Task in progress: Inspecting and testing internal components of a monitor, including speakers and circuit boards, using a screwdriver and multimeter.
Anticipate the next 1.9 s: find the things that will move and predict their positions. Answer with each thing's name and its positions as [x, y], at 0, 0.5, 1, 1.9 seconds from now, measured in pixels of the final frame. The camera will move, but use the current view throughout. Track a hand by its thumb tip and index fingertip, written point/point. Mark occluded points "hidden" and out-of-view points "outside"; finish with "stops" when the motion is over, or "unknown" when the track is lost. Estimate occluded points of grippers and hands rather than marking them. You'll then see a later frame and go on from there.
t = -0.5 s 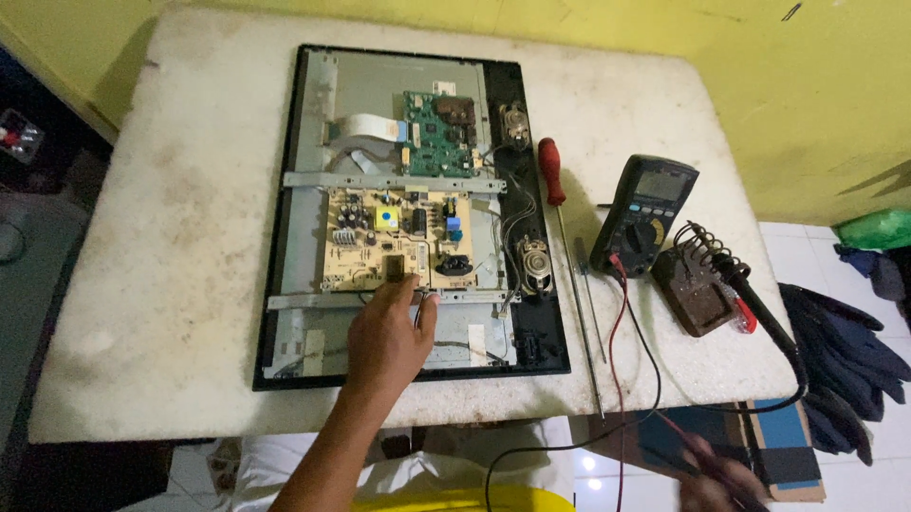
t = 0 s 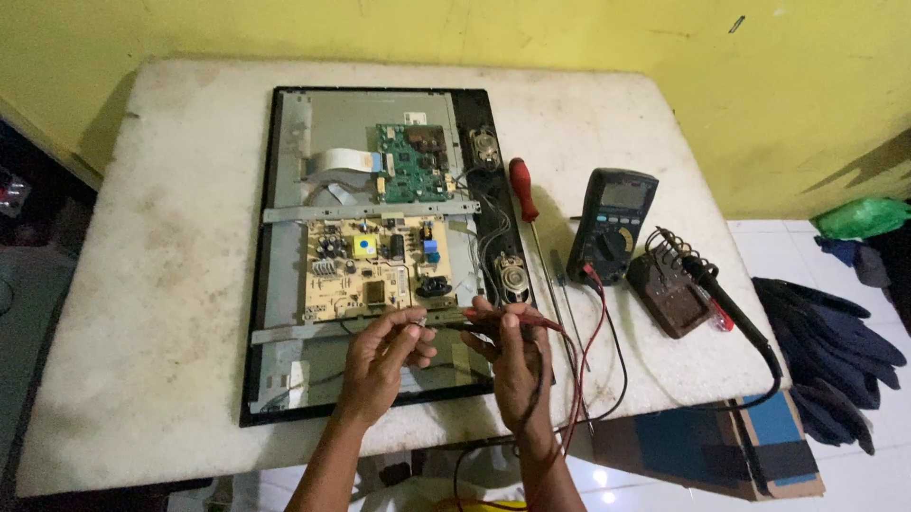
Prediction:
red and black multimeter probes: [491, 320] [472, 327] [481, 331] [478, 341]
right hand: [511, 319]/[503, 315] [457, 328]/[462, 317] [490, 328]/[490, 322] [485, 339]/[488, 332]

